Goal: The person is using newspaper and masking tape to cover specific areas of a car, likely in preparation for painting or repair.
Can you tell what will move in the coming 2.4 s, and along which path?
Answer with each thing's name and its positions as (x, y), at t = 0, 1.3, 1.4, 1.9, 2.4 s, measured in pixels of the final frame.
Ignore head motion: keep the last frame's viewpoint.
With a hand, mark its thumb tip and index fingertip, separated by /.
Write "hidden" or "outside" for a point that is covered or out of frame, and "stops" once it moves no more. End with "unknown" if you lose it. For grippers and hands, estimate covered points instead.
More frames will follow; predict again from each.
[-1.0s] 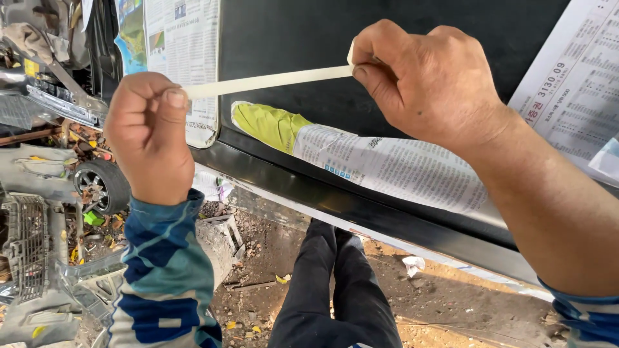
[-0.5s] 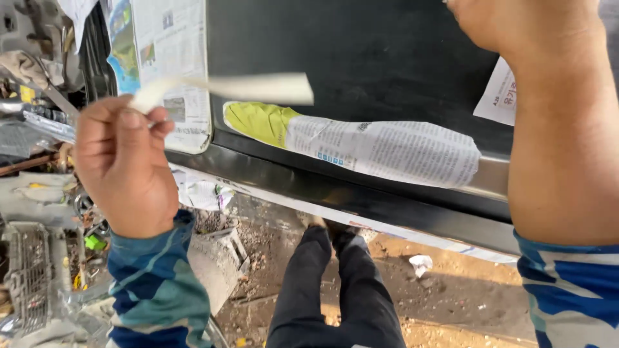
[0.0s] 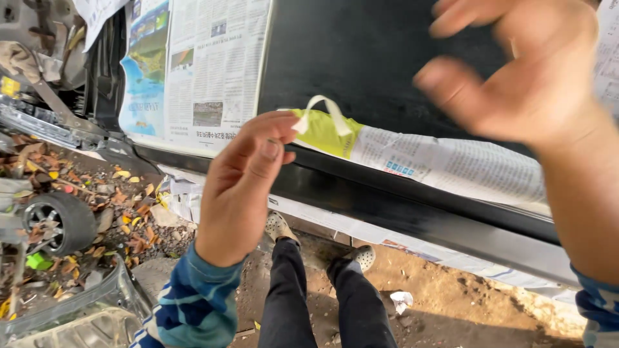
strip of masking tape: (322, 100) (344, 122) (349, 122) (357, 117) (361, 139)
left hand: (271, 139)/(291, 121) (302, 112)/(300, 115) (304, 110)/(303, 111) (308, 110)/(310, 88) (310, 100)/(297, 73)
right hand: (414, 69)/(436, 36) (396, 134)/(393, 129) (402, 144)/(398, 133) (411, 153)/(407, 140) (419, 159)/(408, 140)

